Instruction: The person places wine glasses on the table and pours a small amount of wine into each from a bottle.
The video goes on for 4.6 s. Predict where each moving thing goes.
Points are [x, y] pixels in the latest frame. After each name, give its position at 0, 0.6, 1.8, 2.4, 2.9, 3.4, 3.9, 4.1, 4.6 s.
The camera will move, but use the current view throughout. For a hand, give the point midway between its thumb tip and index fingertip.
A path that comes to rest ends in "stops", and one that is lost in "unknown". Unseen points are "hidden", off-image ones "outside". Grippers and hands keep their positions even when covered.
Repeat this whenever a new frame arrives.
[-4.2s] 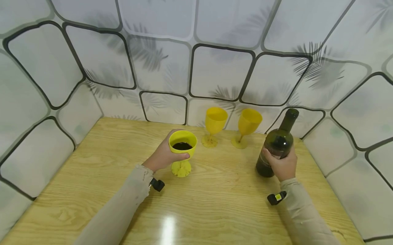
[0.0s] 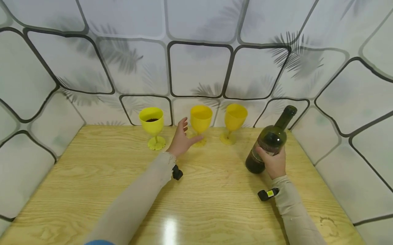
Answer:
golden-yellow plastic wine goblet: [200, 125] [201, 125] [191, 160] stops
dark green wine bottle: [270, 142] [270, 141] [270, 141] [264, 143] [249, 142] [244, 138] [245, 142] stops
left hand: [194, 126] [201, 119] [191, 148] [197, 155] stops
right hand: [264, 141] [263, 141] [263, 141] [257, 143] [246, 143] [243, 141] [245, 144] stops

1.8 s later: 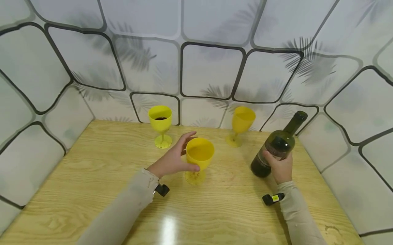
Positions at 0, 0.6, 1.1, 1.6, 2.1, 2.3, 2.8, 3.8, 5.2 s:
dark green wine bottle: [278, 146] [272, 147] [256, 145] [252, 141] [252, 145] [252, 146] [252, 145] [258, 145] [259, 143]
left hand: [199, 148] [204, 155] stops
right hand: [270, 145] [264, 146] [253, 145] [251, 144] [252, 147] [251, 148] [250, 147] [253, 146] [254, 144]

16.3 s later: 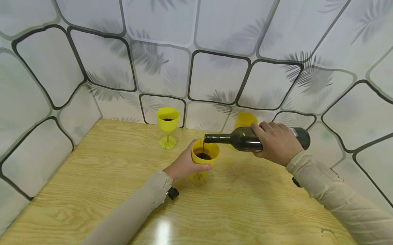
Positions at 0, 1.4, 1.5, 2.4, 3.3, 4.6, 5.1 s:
dark green wine bottle: [259, 139] [258, 142] [257, 143] [248, 148] [268, 149] [285, 153] [286, 155]
right hand: [254, 141] [252, 144] [251, 144] [247, 150] [263, 148] [277, 152] [278, 154]

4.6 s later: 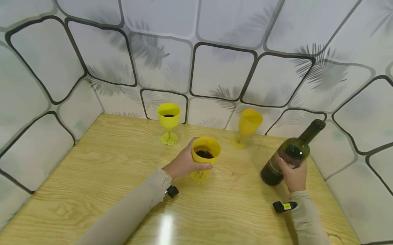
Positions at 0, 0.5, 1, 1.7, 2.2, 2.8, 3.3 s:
golden-yellow plastic wine goblet: [204, 159] [205, 159] [208, 156] [207, 135] [205, 125] stops
left hand: [210, 153] [210, 153] [211, 149] [208, 128] [204, 119] [230, 139] [245, 123]

